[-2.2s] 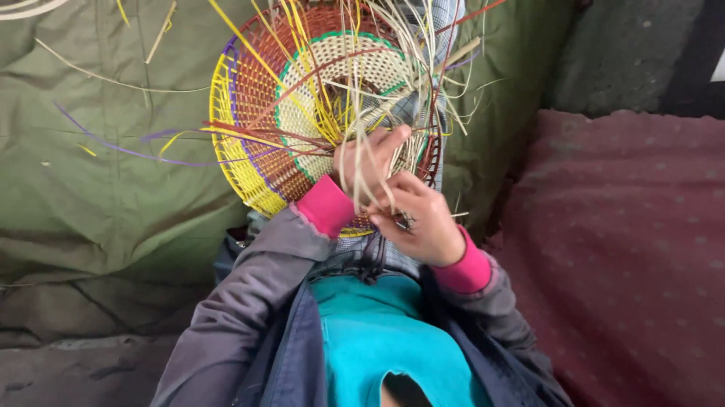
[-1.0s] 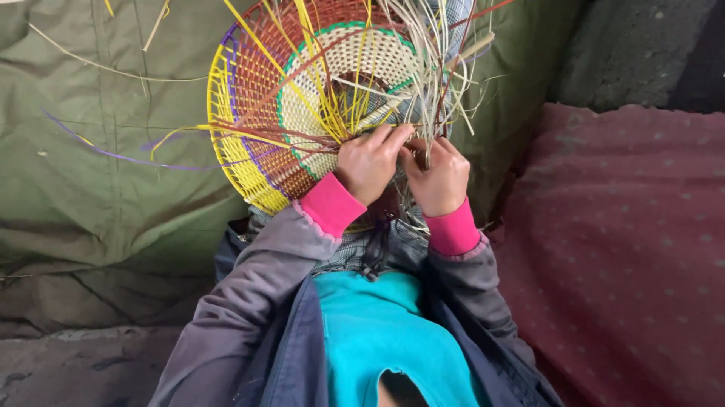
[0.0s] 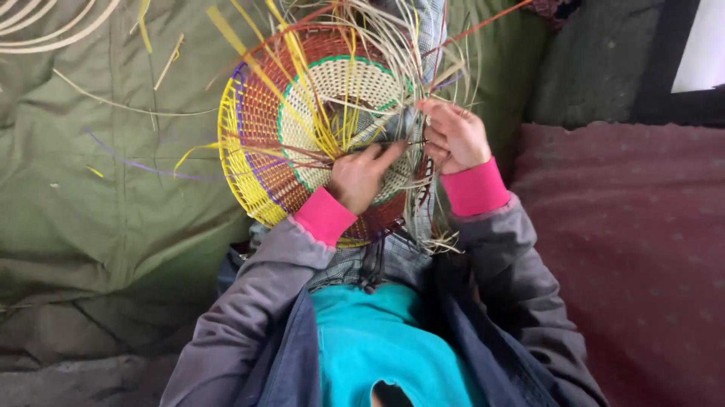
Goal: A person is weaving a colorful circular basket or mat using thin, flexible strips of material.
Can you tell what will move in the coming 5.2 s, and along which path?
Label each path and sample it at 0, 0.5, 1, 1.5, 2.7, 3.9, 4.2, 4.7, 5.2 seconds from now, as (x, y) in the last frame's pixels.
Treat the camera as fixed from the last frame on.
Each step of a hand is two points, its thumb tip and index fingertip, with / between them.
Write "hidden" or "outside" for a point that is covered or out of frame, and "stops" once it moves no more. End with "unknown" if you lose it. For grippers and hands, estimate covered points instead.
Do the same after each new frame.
bunch of cream weaving strips: (428, 81) (426, 102) (428, 83) (463, 164) (462, 84) (437, 85) (427, 101) (430, 103) (449, 77)
left hand: (383, 156)/(401, 147) (380, 149)/(398, 135) (380, 152)/(397, 142) (378, 155)/(403, 137) (381, 161)/(403, 135) (380, 156)/(394, 129) (385, 149)/(402, 145) (385, 150)/(401, 145) (385, 161)/(403, 137)
right hand: (428, 105)/(420, 103) (417, 142)/(404, 133) (410, 104)/(405, 107) (449, 193)/(455, 194) (468, 89)/(459, 85) (406, 115)/(413, 103) (411, 136)/(419, 137) (411, 142)/(411, 134) (424, 98)/(430, 86)

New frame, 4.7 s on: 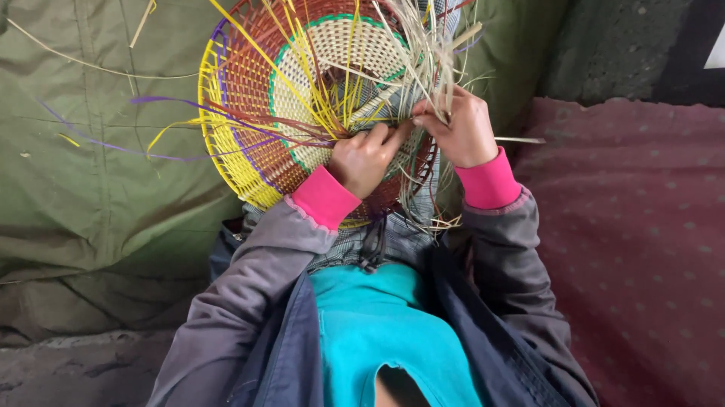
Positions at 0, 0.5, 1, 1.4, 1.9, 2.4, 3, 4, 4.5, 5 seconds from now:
bunch of cream weaving strips: (438, 79) (461, 50) (432, 155) (421, 105) (476, 55) (451, 80) (442, 69) (434, 114) (449, 100) (461, 96)
left hand: (389, 131)/(406, 125) (388, 143)/(408, 117) (381, 135)/(413, 118) (387, 134)/(408, 125) (390, 139)/(412, 128) (391, 137)/(414, 128) (386, 138)/(408, 118) (378, 143)/(407, 117) (385, 136)/(409, 119) (416, 126)/(391, 120)
right hand: (416, 122)/(417, 113) (432, 74)/(440, 61) (414, 208)/(421, 188) (405, 149)/(414, 150) (460, 75)/(448, 80) (428, 116)/(430, 114) (426, 105)/(430, 103) (423, 157)/(451, 160) (434, 130)/(439, 127) (447, 129)/(444, 114)

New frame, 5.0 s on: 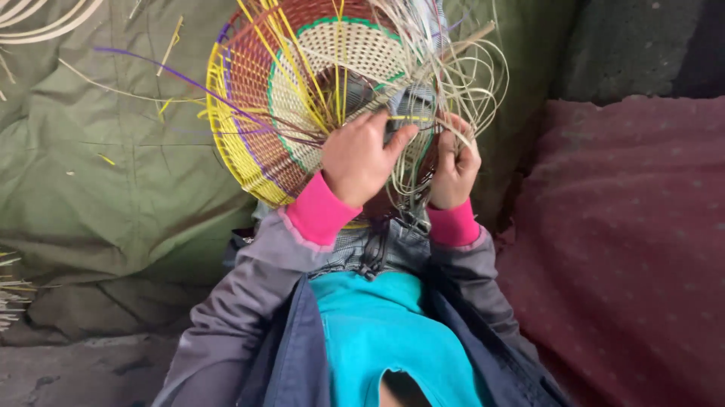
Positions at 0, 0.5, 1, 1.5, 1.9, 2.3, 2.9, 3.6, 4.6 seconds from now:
colorful round woven basket: (323, 106) (297, 106) (299, 109) (279, 106) (288, 112) (306, 117) (304, 113) (303, 113) (317, 111)
bunch of cream weaving strips: (455, 99) (432, 106) (436, 97) (456, 99) (430, 96) (427, 95) (457, 101) (421, 100) (433, 61)
left hand: (411, 131)/(387, 126) (366, 139)/(358, 140) (388, 136)/(376, 112) (352, 131)/(357, 127) (375, 134)/(365, 136) (402, 136)/(380, 135) (400, 119)/(387, 129) (397, 114)/(392, 125) (404, 131)/(402, 109)
right hand: (443, 132)/(440, 118) (420, 142)/(416, 142) (419, 142)/(412, 134) (454, 122)/(448, 111) (413, 121)/(417, 109) (408, 125)/(401, 91) (423, 140)/(427, 131) (397, 140)/(400, 138) (415, 106)/(419, 98)

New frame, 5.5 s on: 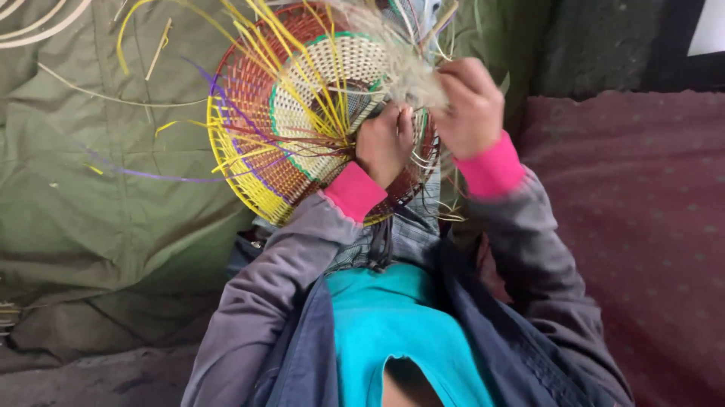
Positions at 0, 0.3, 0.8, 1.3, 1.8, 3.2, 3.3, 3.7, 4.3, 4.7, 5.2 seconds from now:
colorful round woven basket: (322, 113) (322, 116) (317, 114) (316, 112) (317, 113) (314, 114) (318, 113) (314, 113) (313, 114) (306, 116) (316, 116)
bunch of cream weaving strips: (410, 74) (441, 120) (457, 110) (469, 120) (456, 114) (441, 103) (464, 82) (446, 80) (457, 90) (419, 93) (439, 58)
right hand: (440, 102)/(434, 78) (419, 171)/(425, 168) (438, 129)/(428, 126) (444, 136)/(432, 129) (432, 145)/(423, 143) (420, 136)/(416, 132) (440, 110)/(434, 108) (425, 95)/(427, 94) (443, 116)/(431, 121) (400, 136)/(408, 132) (415, 88)/(411, 89)

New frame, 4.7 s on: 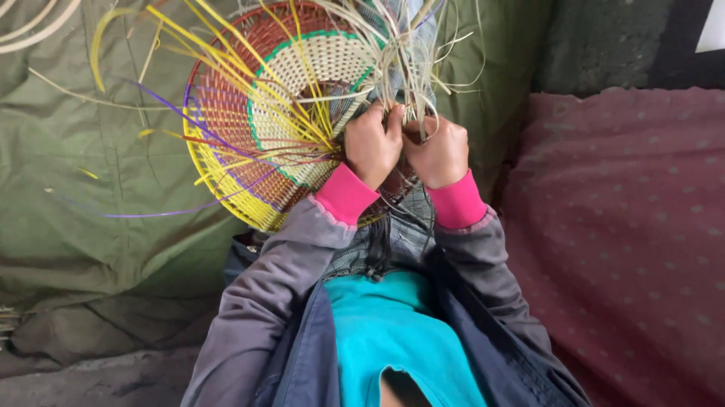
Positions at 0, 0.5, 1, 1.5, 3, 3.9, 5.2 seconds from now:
bunch of cream weaving strips: (419, 93) (440, 59) (426, 69) (421, 73) (428, 108) (438, 64) (437, 107)
left hand: (400, 109)/(393, 116) (406, 114)/(402, 103) (400, 112)/(395, 102) (402, 107)/(404, 106) (404, 114)/(395, 121) (409, 115)/(402, 106) (408, 110)/(394, 122)
right hand: (400, 137)/(408, 132) (416, 89)/(411, 91) (405, 103)/(408, 93) (404, 107)/(405, 101) (409, 140)/(417, 146) (420, 84)/(420, 73) (416, 138)/(426, 139)

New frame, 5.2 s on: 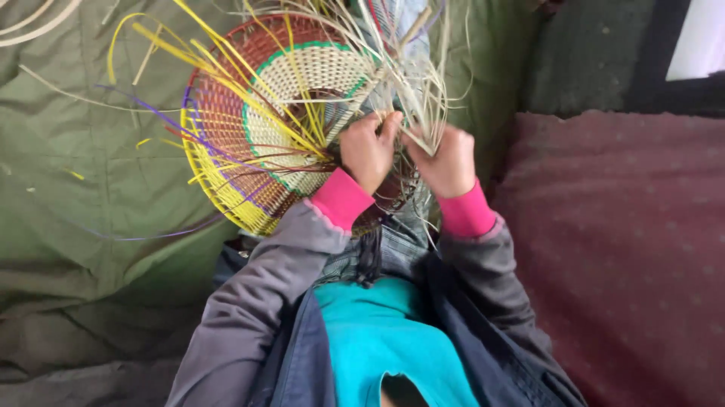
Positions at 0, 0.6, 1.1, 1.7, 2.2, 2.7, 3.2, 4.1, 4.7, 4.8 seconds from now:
bunch of cream weaving strips: (428, 111) (430, 107) (427, 57) (428, 68) (442, 100) (435, 102) (412, 58) (433, 122) (407, 68) (398, 62)
left hand: (399, 114)/(386, 126) (403, 112)/(395, 114) (406, 116)/(399, 117) (396, 104)/(391, 112) (398, 114)/(389, 119) (401, 110)/(393, 111) (400, 111)/(393, 112) (396, 111)/(388, 107) (396, 111)/(382, 124) (395, 110)/(382, 116)
right hand: (407, 141)/(417, 142) (410, 135)/(411, 164) (409, 93)/(405, 95) (405, 108)/(414, 102) (414, 138)/(424, 134) (417, 138)/(419, 126) (405, 82)/(403, 78) (402, 156)/(410, 151) (387, 87)/(390, 74) (387, 92)/(383, 77)

